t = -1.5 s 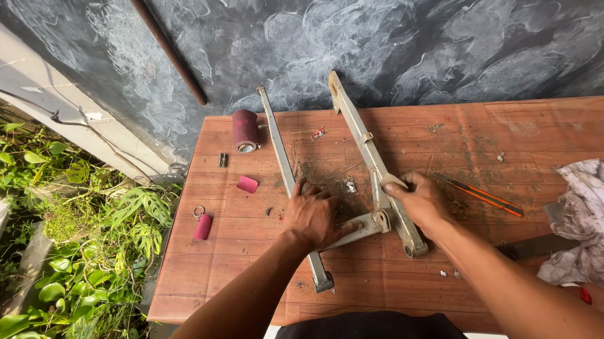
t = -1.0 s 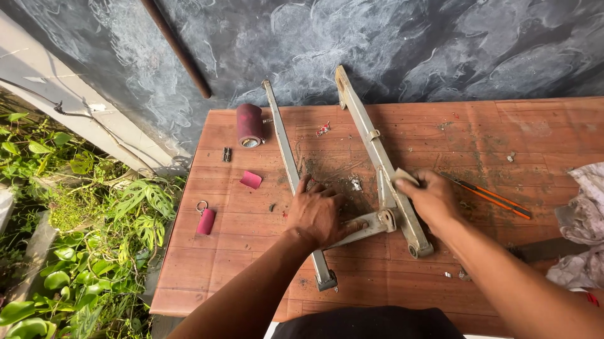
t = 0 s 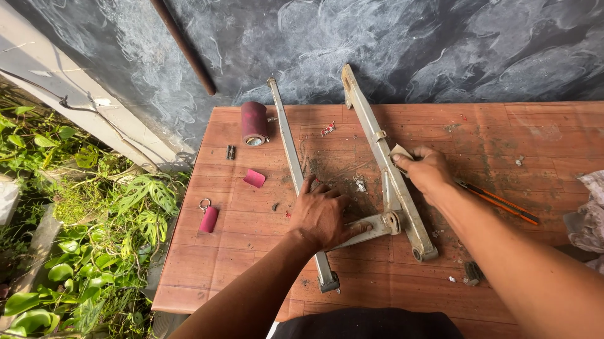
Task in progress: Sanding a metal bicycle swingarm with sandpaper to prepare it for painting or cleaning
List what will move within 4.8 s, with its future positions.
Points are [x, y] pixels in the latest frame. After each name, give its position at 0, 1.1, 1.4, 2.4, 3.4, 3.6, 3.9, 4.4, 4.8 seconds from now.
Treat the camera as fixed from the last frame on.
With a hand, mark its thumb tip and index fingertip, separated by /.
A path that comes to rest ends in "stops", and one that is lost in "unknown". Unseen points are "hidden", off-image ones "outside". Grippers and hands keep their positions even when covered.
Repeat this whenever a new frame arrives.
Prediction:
folded beige sandpaper piece: [400, 153] [396, 168] [404, 185] [409, 201] [415, 214] [403, 188] [390, 165] [405, 196] [391, 166]
right hand: [394, 160]/[404, 160] [400, 171]/[403, 162] [403, 212]/[398, 193] [414, 236]/[413, 201] [422, 249]/[416, 218] [409, 216]/[403, 192] [394, 195]/[390, 169] [414, 229]/[408, 195] [399, 196]/[392, 166]

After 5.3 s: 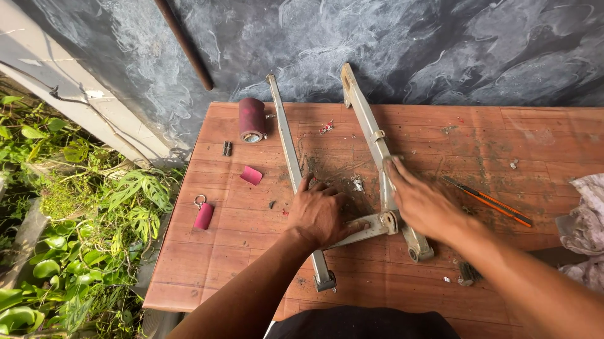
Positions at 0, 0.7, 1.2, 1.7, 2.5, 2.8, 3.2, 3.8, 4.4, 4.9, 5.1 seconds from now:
folded beige sandpaper piece: [391, 163] [394, 165] [387, 155] [386, 150] [397, 178] [392, 160] [409, 201] [398, 178] [395, 160] [415, 198] [398, 162]
left hand: [363, 225]/[346, 207] [332, 173]/[310, 142] [326, 173]/[311, 148] [329, 174]/[316, 152] [328, 175]/[318, 157] stops
right hand: [397, 192]/[391, 164] [398, 200]/[393, 169] [393, 173]/[384, 153] [390, 174]/[386, 152] [405, 203]/[401, 178] [395, 187]/[393, 166] [414, 233]/[411, 209] [407, 215]/[401, 190] [390, 173]/[387, 167] [407, 205]/[412, 190] [395, 169]/[402, 160]

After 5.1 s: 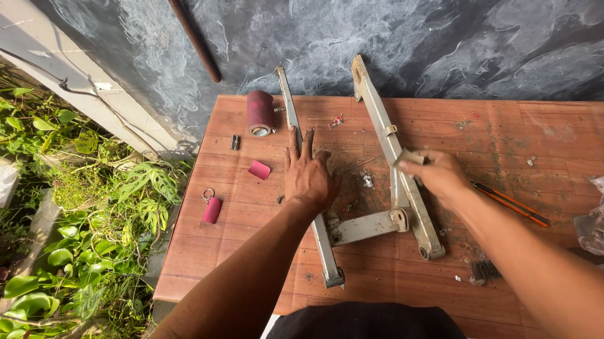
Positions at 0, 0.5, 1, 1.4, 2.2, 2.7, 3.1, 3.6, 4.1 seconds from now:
folded beige sandpaper piece: [410, 159] [430, 204] [403, 138] [422, 183] [424, 185] [405, 139] [427, 196] [413, 164] [417, 170]
right hand: [406, 166]/[414, 157] [420, 212]/[429, 210] [395, 147]/[405, 143] [413, 191]/[429, 183] [418, 193]/[428, 188] [396, 147]/[406, 148] [418, 203]/[434, 196] [406, 171]/[419, 163] [410, 177]/[424, 170]

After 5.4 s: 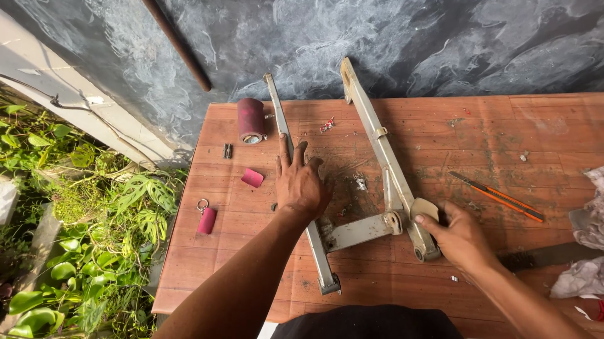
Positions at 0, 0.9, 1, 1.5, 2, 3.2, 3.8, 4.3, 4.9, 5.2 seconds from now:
folded beige sandpaper piece: [424, 210] [413, 197] [404, 178] [411, 204] [395, 166] [424, 218] [393, 150] [383, 119] stops
right hand: [415, 220]/[426, 210] [411, 206]/[419, 199] [402, 188]/[412, 183] [415, 215]/[425, 207] [392, 174]/[401, 171] [419, 226]/[428, 221] [391, 158]/[399, 158] [379, 127]/[384, 129] [379, 126]/[387, 136] [379, 128]/[385, 137]

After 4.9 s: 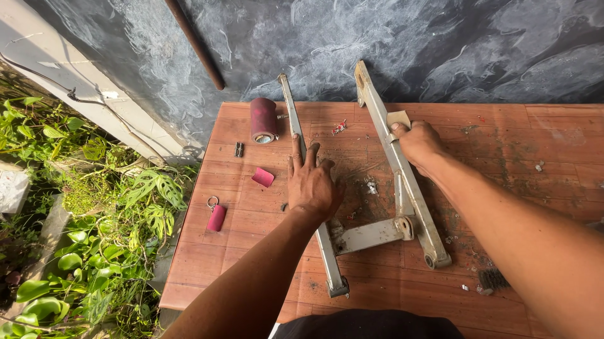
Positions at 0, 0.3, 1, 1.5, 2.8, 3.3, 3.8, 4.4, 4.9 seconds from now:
folded beige sandpaper piece: [398, 121] [398, 124] [399, 121] [401, 123] [401, 122] [401, 121] [398, 121] [403, 130] [412, 169]
right hand: [394, 129]/[401, 139] [395, 132]/[400, 141] [395, 130]/[401, 144] [392, 131]/[400, 143] [398, 127]/[399, 143] [400, 129]/[403, 141] [390, 128]/[399, 137] [402, 136]/[403, 132] [405, 172]/[410, 171]

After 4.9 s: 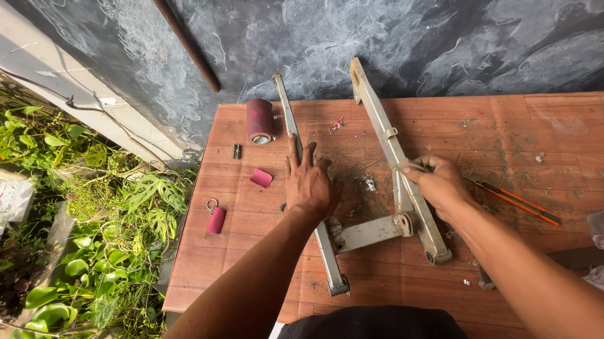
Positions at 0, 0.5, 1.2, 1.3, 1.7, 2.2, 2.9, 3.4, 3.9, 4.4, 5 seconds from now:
folded beige sandpaper piece: [411, 167] [410, 169] [403, 165] [413, 176] [397, 142] [402, 163] [415, 174] [411, 166] [405, 152] [428, 209] [410, 176]
right hand: [404, 170]/[409, 168] [408, 175]/[414, 172] [400, 174]/[411, 174] [409, 185]/[419, 185] [391, 150]/[403, 151] [402, 171]/[411, 170] [411, 179]/[419, 178] [403, 173]/[414, 172] [402, 159]/[410, 158] [419, 218]/[429, 215] [408, 182]/[418, 177]

